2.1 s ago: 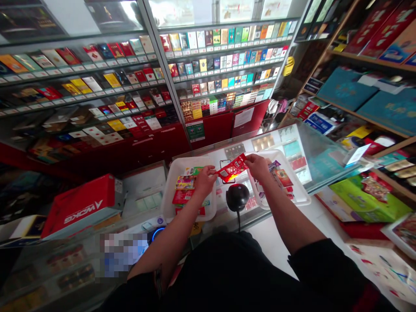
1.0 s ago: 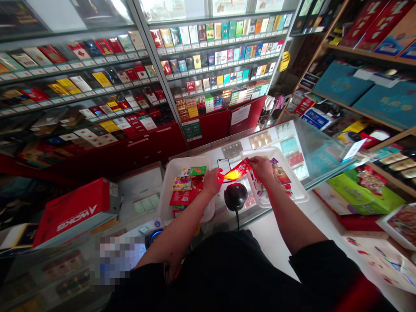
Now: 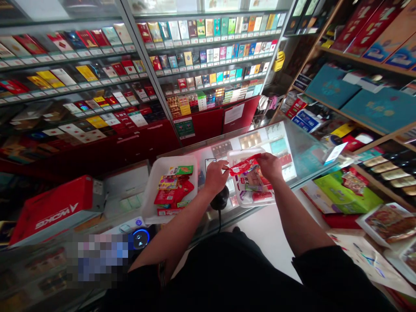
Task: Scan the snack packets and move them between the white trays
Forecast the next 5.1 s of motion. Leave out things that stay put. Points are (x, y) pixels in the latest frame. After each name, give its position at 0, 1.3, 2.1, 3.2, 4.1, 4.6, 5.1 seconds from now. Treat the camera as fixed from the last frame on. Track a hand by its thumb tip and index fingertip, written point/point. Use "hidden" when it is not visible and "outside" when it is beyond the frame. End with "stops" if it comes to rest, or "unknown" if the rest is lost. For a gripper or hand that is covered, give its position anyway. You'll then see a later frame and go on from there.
long yellow and purple snack packet: (169, 182) (169, 182) (169, 182) (171, 183) (174, 181) (185, 170) (208, 166)
left hand: (226, 171)/(229, 164) (250, 176)/(251, 172) (187, 197)/(186, 193) (164, 187)/(163, 184) (160, 186)/(159, 180) (172, 183)/(170, 174) unknown
right hand: (257, 159)/(256, 157) (269, 158)/(265, 157) (212, 173)/(208, 173) (177, 187)/(175, 184) (181, 181)/(180, 178) (195, 170)/(194, 167) (217, 168)/(218, 160)

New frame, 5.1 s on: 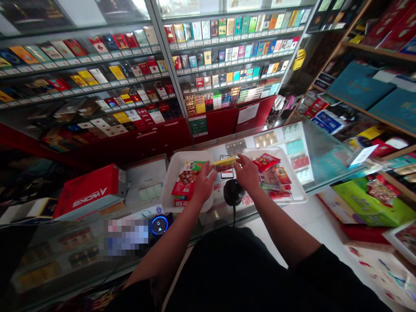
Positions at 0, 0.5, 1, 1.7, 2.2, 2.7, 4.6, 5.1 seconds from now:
long yellow and purple snack packet: (226, 161) (236, 166) (238, 166) (254, 156) (274, 159) (278, 168) (275, 165) (275, 165)
right hand: (236, 162)/(237, 154) (245, 167)/(248, 159) (248, 167)/(250, 160) (265, 159)/(264, 154) (287, 159)/(285, 157) (292, 167)/(287, 165) (191, 189)/(189, 190) (188, 203)/(193, 200)

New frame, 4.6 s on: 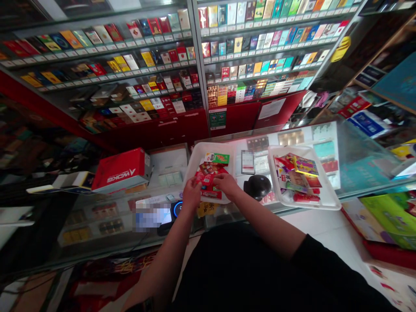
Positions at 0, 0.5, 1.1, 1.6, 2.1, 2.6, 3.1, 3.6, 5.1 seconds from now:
thin red snack stick packet: (211, 194) (208, 193) (212, 186) (230, 173) (249, 164) (260, 166) (267, 166) (287, 176) (309, 196)
left hand: (202, 181)/(199, 176) (202, 187)/(205, 183) (206, 189)/(210, 188) (218, 176)/(217, 170) (235, 166)/(236, 158) (246, 167)/(249, 158) (254, 165)/(258, 158) (273, 174)/(280, 169) (226, 175)/(225, 174)
right hand: (214, 179)/(212, 180) (209, 192)/(214, 190) (224, 183)/(222, 183) (250, 169)/(244, 165) (271, 160)/(266, 156) (281, 161)/(276, 157) (289, 163)/(284, 159) (308, 173)/(304, 170) (265, 168)/(261, 166)

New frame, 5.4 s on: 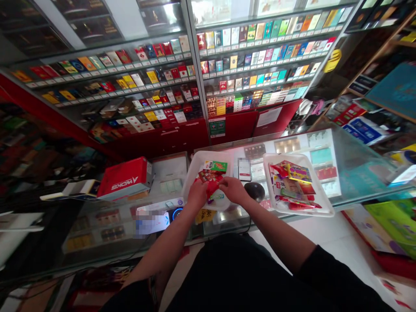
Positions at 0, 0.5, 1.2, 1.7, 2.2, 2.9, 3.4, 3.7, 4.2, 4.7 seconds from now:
white and red snack pouch: (209, 184) (208, 180) (208, 183) (223, 165) (241, 166) (248, 168) (271, 166) (286, 176) (291, 186) (296, 184)
left hand: (208, 189)/(209, 186) (207, 188)/(208, 189) (201, 184)/(198, 181) (217, 170)/(213, 164) (233, 168)/(231, 159) (242, 170)/(240, 162) (268, 169)/(266, 162) (282, 178)/(281, 170) (292, 189)/(290, 183) (295, 191)/(290, 180)
right hand: (222, 186)/(219, 187) (211, 183)/(209, 187) (214, 185)/(215, 183) (238, 168)/(234, 165) (257, 167)/(253, 165) (265, 169)/(262, 168) (293, 169)/(289, 168) (306, 177)/(302, 174) (311, 185)/(308, 182) (309, 178)/(309, 176)

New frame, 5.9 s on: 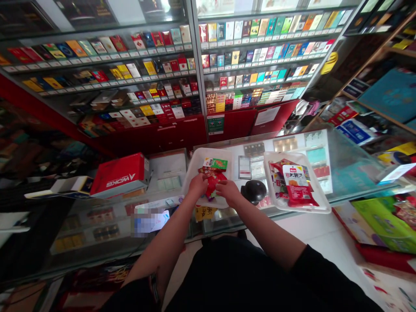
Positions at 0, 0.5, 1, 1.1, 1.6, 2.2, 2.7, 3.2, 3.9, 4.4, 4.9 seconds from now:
red snack pouch with barcode: (214, 183) (212, 185) (208, 185) (209, 183) (223, 166) (243, 159) (251, 161) (252, 164) (263, 160) (290, 165) (301, 180)
left hand: (206, 180)/(208, 179) (207, 183)/(207, 183) (204, 182)/(201, 180) (204, 177)/(201, 176) (218, 167)/(211, 161) (235, 164)/(231, 152) (244, 165)/(242, 152) (244, 167)/(242, 157) (256, 164)/(254, 154) (283, 167)/(279, 155) (300, 177)/(294, 168)

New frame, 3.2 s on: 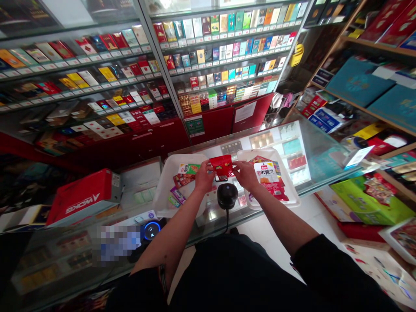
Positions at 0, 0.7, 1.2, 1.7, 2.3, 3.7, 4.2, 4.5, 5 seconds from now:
red snack pouch with barcode: (222, 167) (231, 163) (257, 164) (271, 177) (273, 175) stops
small light green candy packet: (172, 203) (172, 203) (172, 203) (172, 203) (172, 203) hidden hidden hidden (181, 191)
left hand: (214, 172)/(212, 161) (224, 169)/(222, 158) (251, 168)/(246, 156) (269, 175)/(263, 166) (259, 178)/(257, 170) (186, 205)/(186, 204) (190, 211)/(189, 208) (189, 211)/(188, 208) (182, 198)/(182, 192)
right hand: (235, 169)/(231, 164) (245, 167)/(242, 160) (273, 167)/(270, 159) (287, 175)/(284, 169) (277, 165)/(275, 160) (191, 199)/(193, 196) (182, 206)/(184, 199) (187, 205)/(188, 199) (196, 186)/(193, 184)

